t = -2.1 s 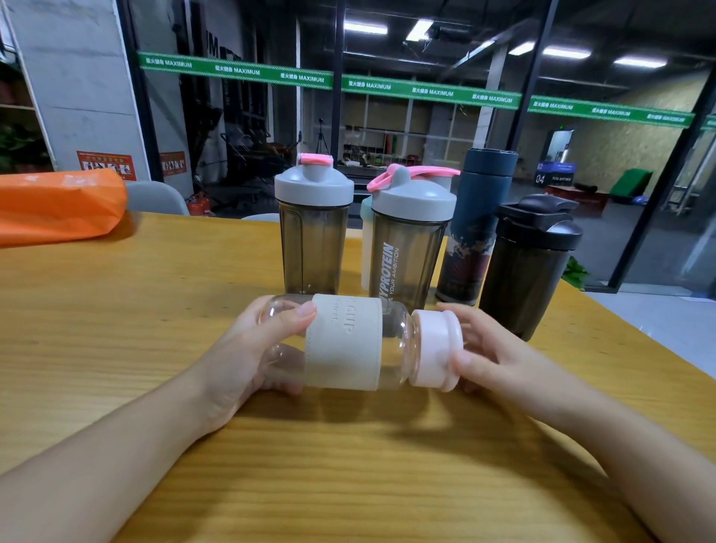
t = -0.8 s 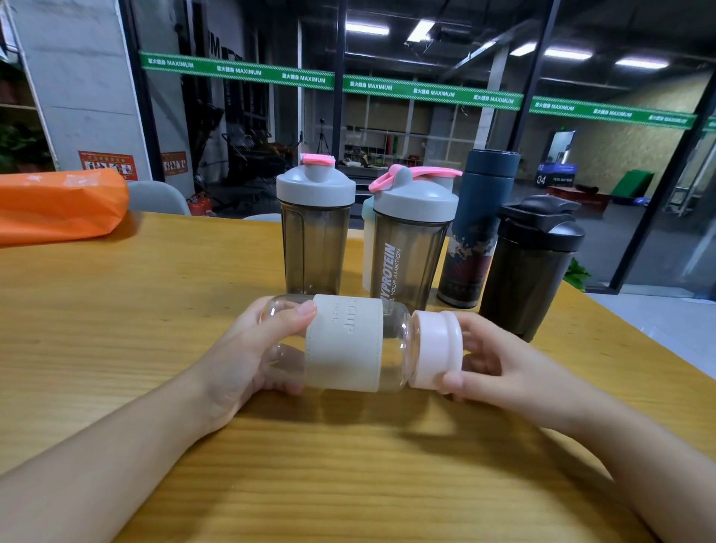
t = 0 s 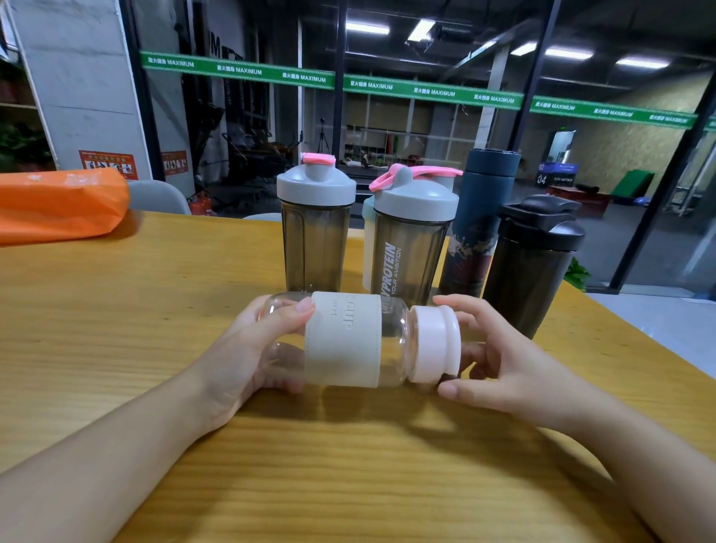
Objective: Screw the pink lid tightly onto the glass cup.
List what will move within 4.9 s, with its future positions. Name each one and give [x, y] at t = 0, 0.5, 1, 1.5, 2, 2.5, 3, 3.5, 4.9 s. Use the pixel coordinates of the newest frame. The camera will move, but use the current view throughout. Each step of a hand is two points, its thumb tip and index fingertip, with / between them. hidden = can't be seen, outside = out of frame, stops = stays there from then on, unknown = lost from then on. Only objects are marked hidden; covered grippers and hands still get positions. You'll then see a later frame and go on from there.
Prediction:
glass cup with pale sleeve: [338, 339] [340, 343] [339, 341] [342, 344] [340, 341] [342, 347] [340, 343] [343, 348] [355, 337]
pink screw lid: [434, 344] [435, 351] [434, 349] [436, 356] [435, 349] [435, 359] [432, 352] [436, 362] [460, 334]
left hand: [311, 314]/[318, 308] [313, 317]/[318, 311] [312, 315]/[318, 310] [316, 321]/[323, 312] [315, 315]/[321, 309] [317, 319]/[324, 310] [314, 317]/[318, 312] [318, 320]/[324, 311] [335, 322]/[335, 305]
right hand: [438, 395]/[429, 302] [449, 364]/[420, 325] [444, 382]/[424, 317] [459, 319]/[429, 378] [434, 405]/[427, 307] [449, 340]/[444, 383] [434, 411]/[430, 310] [452, 352]/[443, 379] [470, 361]/[444, 311]

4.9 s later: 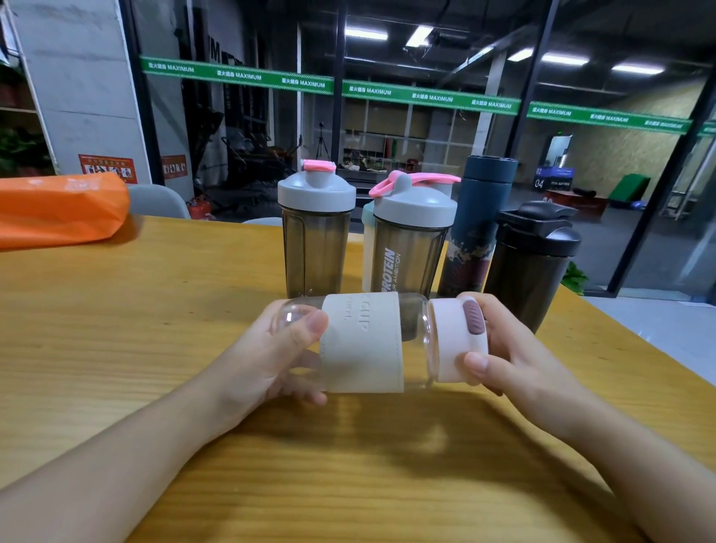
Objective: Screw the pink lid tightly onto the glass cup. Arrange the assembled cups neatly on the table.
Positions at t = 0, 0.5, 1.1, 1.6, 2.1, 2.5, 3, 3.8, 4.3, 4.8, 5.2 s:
glass cup with pale sleeve: [356, 343] [374, 332] [395, 336] [451, 340] [485, 347] [509, 348] [549, 348] [609, 345] [604, 348] stops
pink screw lid: [459, 339] [470, 301] [473, 279] [502, 259] [514, 263] [537, 265] [583, 264] [649, 264] [642, 268] stops
black sport shaker bottle: [530, 272] [530, 272] [530, 272] [530, 272] [530, 272] [530, 272] [509, 262] [529, 289] [521, 289] [510, 295] [498, 299]
left hand: [337, 328]/[335, 310] [363, 386]/[341, 311] [395, 389]/[381, 319] [467, 379]/[428, 323] [490, 375]/[443, 313] [491, 227]/[500, 208] [530, 219]/[536, 207] [598, 216]/[601, 204] [547, 227]/[595, 205] [594, 236]/[569, 208] [586, 225]/[536, 215]
right hand: [469, 366]/[443, 316] [476, 329]/[466, 266] [493, 308]/[470, 260] [474, 318]/[482, 250] [492, 317]/[502, 253] [527, 320]/[531, 253] [567, 310]/[578, 247] [630, 292]/[645, 243] [626, 292]/[644, 246] stops

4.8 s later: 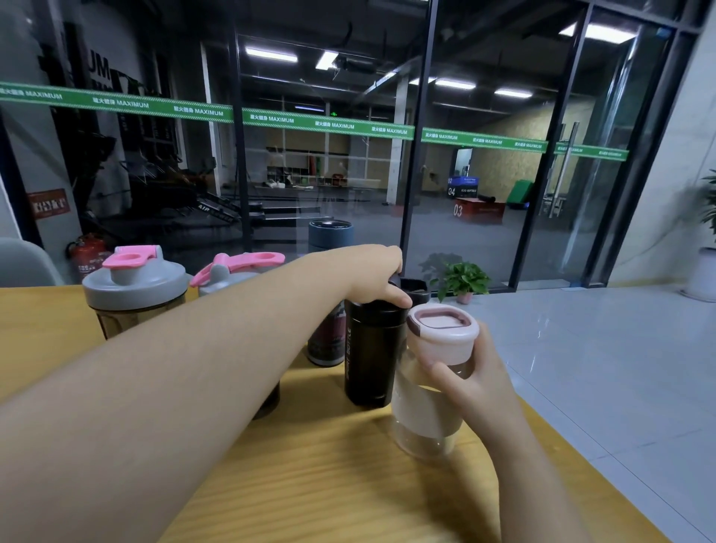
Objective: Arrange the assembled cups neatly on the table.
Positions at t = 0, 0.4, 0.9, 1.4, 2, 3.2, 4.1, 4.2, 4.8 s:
glass cup with pale sleeve: [428, 401] [428, 401] [397, 422] [353, 434] [352, 442] stops
pink screw lid: [442, 330] [442, 331] [408, 344] [361, 355] stops
black sport shaker bottle: [374, 341] [357, 352] [327, 367] [317, 365] [312, 375] [308, 377] [308, 375] [307, 375] [310, 356]
blue patterned thermos: [328, 311] [328, 311] [328, 311] [328, 311] [328, 311] [390, 286] [415, 326] [415, 327] [403, 323]
left hand: [411, 298]/[398, 268] [395, 295]/[366, 280] [374, 311]/[346, 298] [381, 309]/[362, 289] [394, 304]/[355, 277] [392, 308]/[356, 282] [372, 297]/[348, 300] [357, 295]/[346, 299] [346, 287]/[346, 276]
right hand: [422, 362]/[435, 315] [421, 362]/[436, 317] [393, 371]/[399, 326] [342, 382]/[355, 332] [391, 245]/[398, 251] [386, 250]/[417, 230] [419, 270]/[440, 241] stops

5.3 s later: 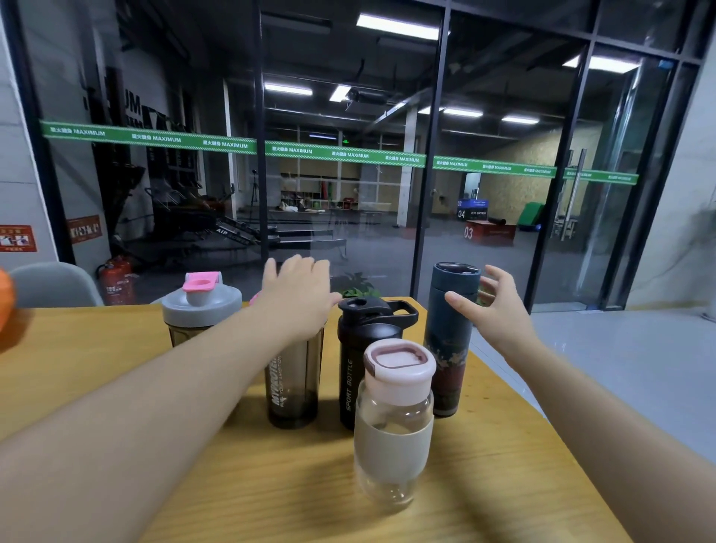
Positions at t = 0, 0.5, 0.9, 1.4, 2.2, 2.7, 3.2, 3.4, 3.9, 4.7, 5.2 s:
smoky MYPROTEIN shaker with grey and pink lid: [294, 356] [287, 358] [286, 350] [266, 297] [338, 224] [429, 214] [497, 289] [504, 331] [485, 388] [479, 395] [474, 393]
smoky shaker with grey and pink lid: [202, 328] [202, 328] [202, 328] [202, 328] [194, 362] [216, 355] [224, 357] [234, 362] [256, 381] [277, 444] [343, 503]
left hand: [336, 290]/[323, 267] [307, 288]/[302, 298] [301, 257]/[319, 240] [275, 169]/[303, 152] [267, 287]/[261, 245] [254, 301]/[240, 277] [262, 329]/[250, 285] [268, 333]/[257, 281] [283, 331]/[267, 262] [317, 370]/[313, 271] [383, 396]/[369, 280]
right hand: [447, 291]/[485, 265] [448, 287]/[477, 265] [388, 263]/[409, 237] [284, 272]/[296, 259] [337, 204]/[359, 209] [402, 211]/[463, 179] [454, 285]/[515, 256] [464, 320]/[521, 298] [452, 377]/[502, 355] [455, 397]/[503, 371] [468, 394]/[534, 362]

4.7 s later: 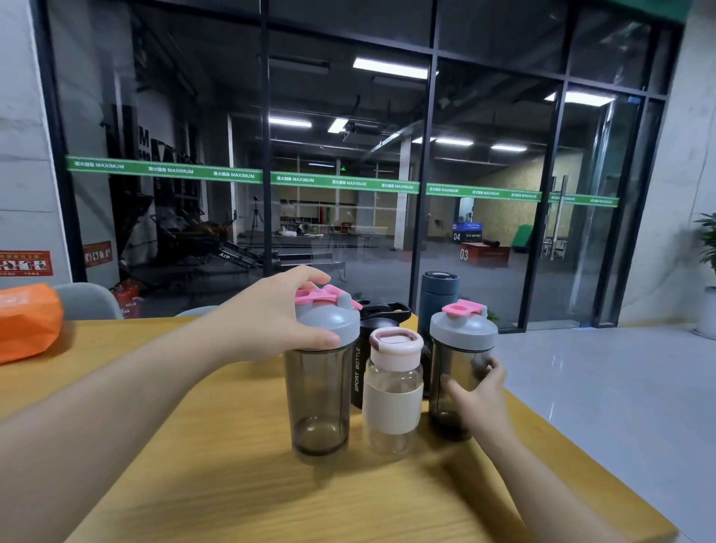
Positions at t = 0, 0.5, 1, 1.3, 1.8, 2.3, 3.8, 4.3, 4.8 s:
smoky MYPROTEIN shaker with grey and pink lid: [459, 371] [452, 357] stops
smoky shaker with grey and pink lid: [320, 373] [364, 392] [446, 410] [470, 411] [495, 411] [501, 412] [487, 405] stops
frosted shaker with teal lid: [301, 323] [301, 323] [301, 323] [301, 323] [301, 323] [301, 323] [301, 323] [320, 327] [321, 328]
left hand: [341, 335]/[335, 272] [385, 344]/[375, 275] [474, 366]/[451, 300] [496, 374]/[472, 310] [480, 351]/[473, 310] [419, 373]/[390, 320] [306, 322]/[302, 288] [311, 318]/[304, 294] [331, 330]/[305, 302]
right hand: [441, 376]/[479, 357] [450, 370]/[501, 346] [478, 361]/[483, 320] [465, 409]/[489, 328] [474, 412]/[520, 332] [481, 411]/[533, 334] [482, 383]/[507, 328] stops

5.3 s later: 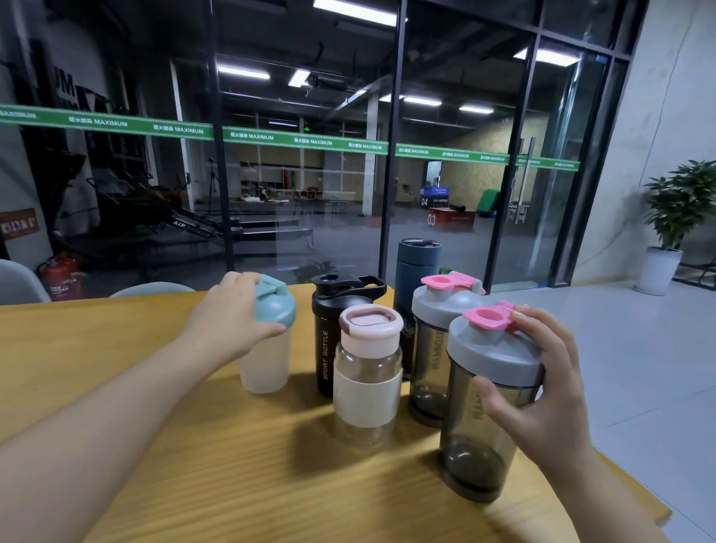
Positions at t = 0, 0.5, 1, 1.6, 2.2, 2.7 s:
smoky shaker with grey and pink lid: [486, 404] [486, 407] [491, 410] [491, 408] [511, 408] [511, 408]
frosted shaker with teal lid: [266, 337] [269, 401] [324, 447] [410, 460] [429, 446] [428, 443]
left hand: [287, 324]/[260, 274] [290, 371]/[278, 303] [344, 420]/[337, 323] [441, 451]/[426, 333] [467, 424]/[440, 324] [470, 424]/[436, 322]
right hand: [478, 373]/[511, 311] [476, 372]/[509, 307] [475, 372]/[504, 308] [473, 372]/[506, 306] [493, 371]/[524, 302] [507, 351]/[516, 292]

